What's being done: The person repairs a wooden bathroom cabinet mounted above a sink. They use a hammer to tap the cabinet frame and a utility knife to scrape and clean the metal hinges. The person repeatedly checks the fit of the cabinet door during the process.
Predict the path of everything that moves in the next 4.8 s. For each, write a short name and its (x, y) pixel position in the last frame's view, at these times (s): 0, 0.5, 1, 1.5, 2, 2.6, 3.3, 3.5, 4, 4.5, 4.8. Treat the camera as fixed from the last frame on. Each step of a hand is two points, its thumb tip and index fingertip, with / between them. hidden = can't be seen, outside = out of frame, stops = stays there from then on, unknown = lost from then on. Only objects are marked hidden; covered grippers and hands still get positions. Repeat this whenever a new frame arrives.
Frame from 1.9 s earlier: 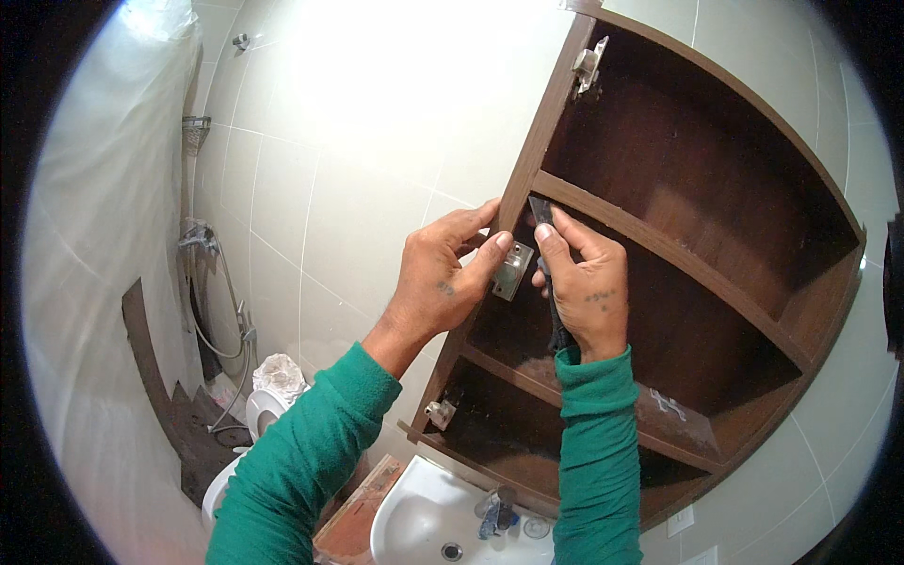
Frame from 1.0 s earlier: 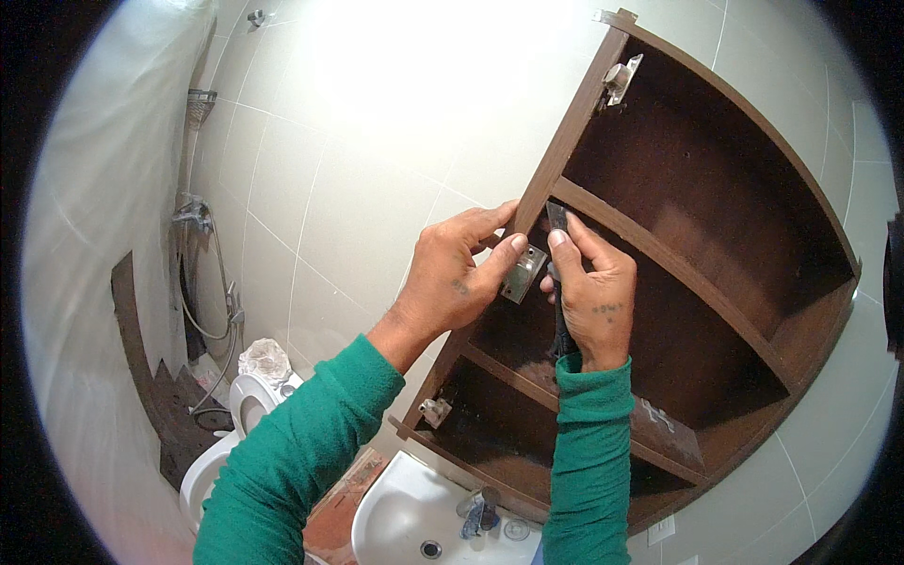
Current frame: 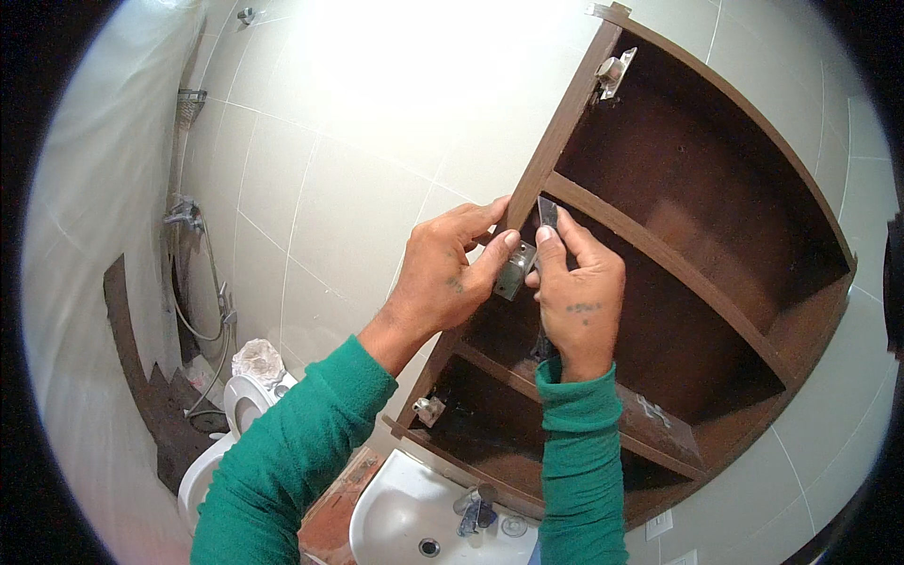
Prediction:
black and yellow utility knife: (545, 280) (550, 287) (543, 304) (545, 301) (546, 299) (546, 301) (545, 299) (543, 299) stops
right hand: (545, 232)/(547, 213) (548, 233)/(545, 225) (547, 232)/(545, 235) (550, 230)/(547, 224) (549, 228)/(546, 221) (550, 229)/(542, 217) (548, 233)/(544, 214) (548, 233)/(544, 215) stops

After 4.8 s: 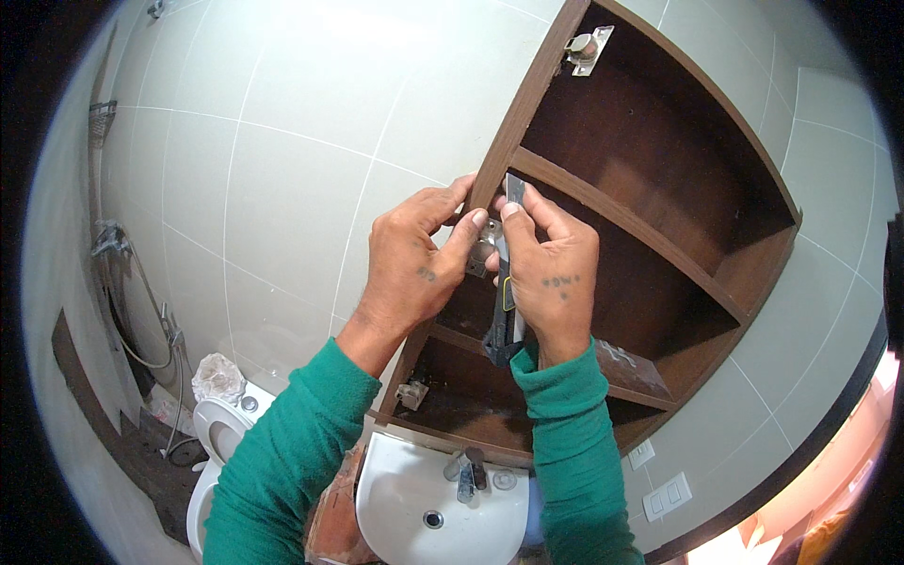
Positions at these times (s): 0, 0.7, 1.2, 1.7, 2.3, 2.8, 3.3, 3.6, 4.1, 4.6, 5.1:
black and yellow utility knife: (506, 271) (505, 270) (509, 271) (536, 295) (534, 287) (534, 282) (581, 262) (601, 261) (563, 253) (541, 261) (548, 273)
left hand: (477, 215)/(474, 177) (476, 214)/(474, 178) (476, 214)/(474, 178) (479, 213)/(475, 177) (501, 182)/(471, 169) (502, 177)/(479, 170) (500, 152)/(512, 120) (505, 167)/(467, 124) (516, 176)/(488, 166) (518, 176)/(492, 164) (531, 186)/(495, 175)
right hand: (509, 200)/(500, 193) (508, 204)/(498, 192) (508, 198)/(493, 198) (533, 219)/(515, 202) (532, 219)/(526, 204) (534, 216)/(532, 194) (588, 185)/(575, 173) (595, 186)/(581, 184) (545, 169)/(539, 171) (531, 175)/(545, 184) (548, 178)/(550, 196)

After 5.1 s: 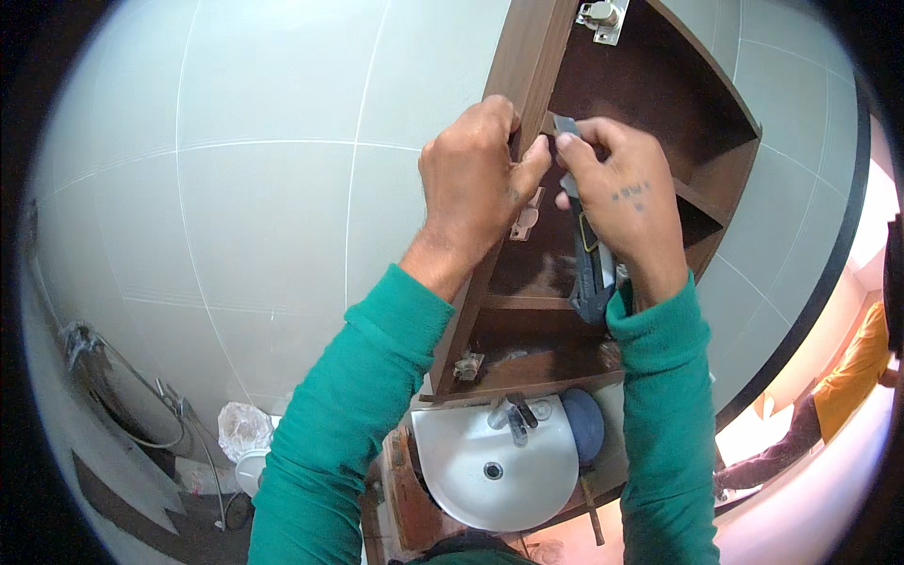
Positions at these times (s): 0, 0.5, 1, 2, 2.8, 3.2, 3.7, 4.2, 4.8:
black and yellow utility knife: (583, 223) (605, 236) (612, 232) (534, 242) (530, 228) (548, 230) (533, 204) (531, 196) (541, 202)
left hand: (545, 142)/(507, 136) (542, 143)/(503, 136) (525, 152)/(493, 125) (501, 146)/(477, 136) (494, 138)/(471, 158) (494, 140)/(478, 162) (500, 145)/(478, 164) (506, 143)/(479, 160) (509, 146)/(484, 158)
right hand: (569, 135)/(566, 148) (581, 164)/(580, 170) (589, 163)/(579, 169) (539, 165)/(512, 156) (537, 169)/(512, 160) (553, 170)/(530, 156) (531, 162)/(513, 143) (528, 153)/(512, 152) (535, 163)/(516, 145)

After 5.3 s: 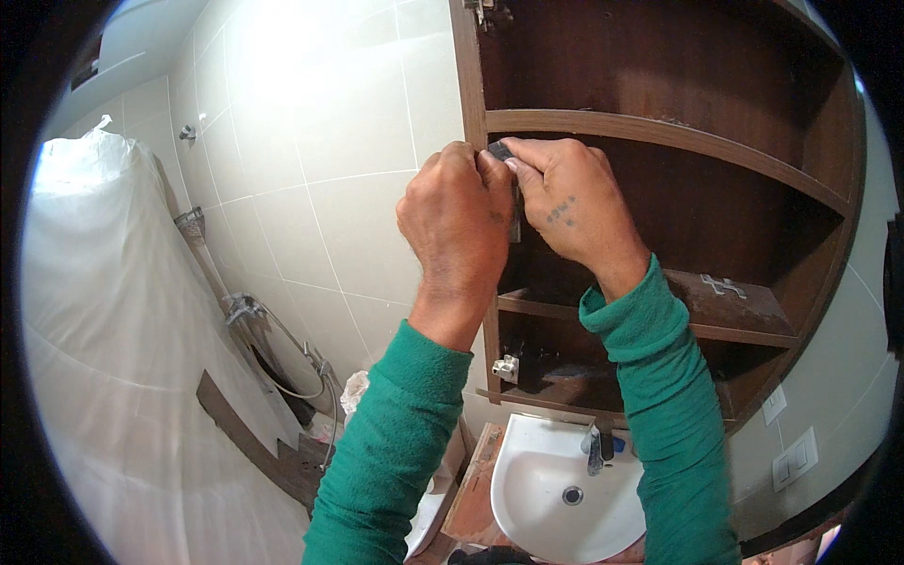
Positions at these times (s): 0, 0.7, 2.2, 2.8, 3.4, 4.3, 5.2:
black and yellow utility knife: (544, 198) (554, 178) (583, 185) (562, 201) (554, 204) (547, 208) (545, 198)
right hand: (514, 161)/(509, 159) (519, 151)/(528, 153) (520, 140)/(546, 147) (523, 148)/(541, 156) (521, 149)/(538, 156) (514, 146)/(527, 151) (512, 143)/(527, 152)

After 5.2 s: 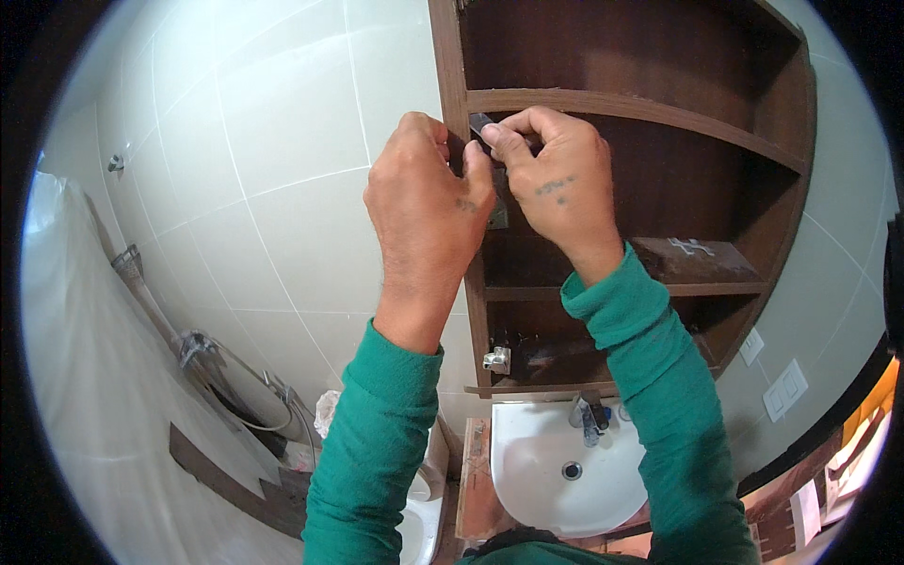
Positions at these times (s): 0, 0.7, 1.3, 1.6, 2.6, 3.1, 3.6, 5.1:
black and yellow utility knife: (528, 181) (537, 171) (527, 182) (527, 194) (529, 200) (530, 200) (534, 192) hidden
left hand: (469, 146)/(444, 148) (468, 147)/(448, 145) (465, 146)/(443, 138) (464, 150)/(441, 137) (469, 153)/(457, 135) stops

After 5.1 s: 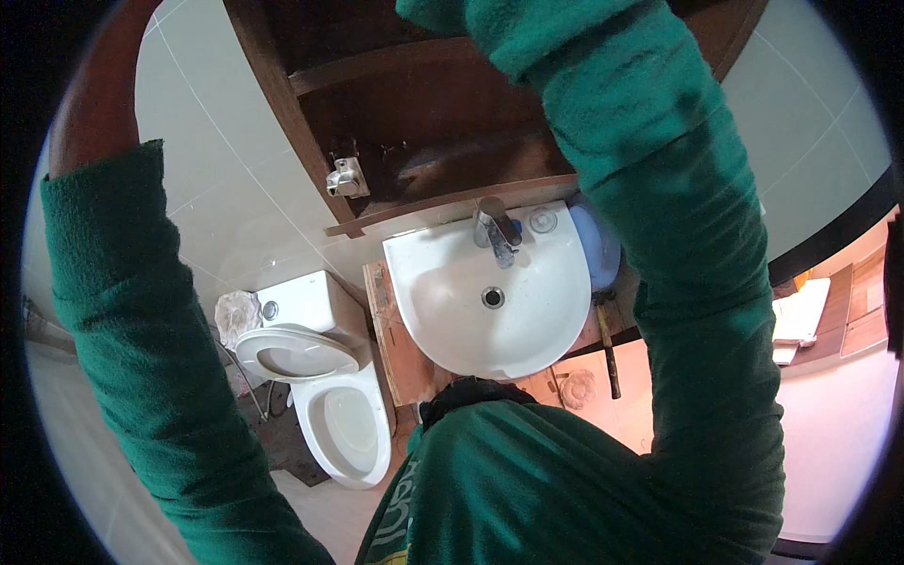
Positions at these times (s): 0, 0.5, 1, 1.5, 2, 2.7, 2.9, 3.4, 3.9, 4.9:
black and yellow utility knife: hidden (697, 175) (575, 333) (596, 240) hidden hidden hidden hidden hidden hidden
flat metal file: (438, 165) (438, 165) (438, 165) (438, 165) (464, 149) (653, 209) (749, 215) hidden outside outside

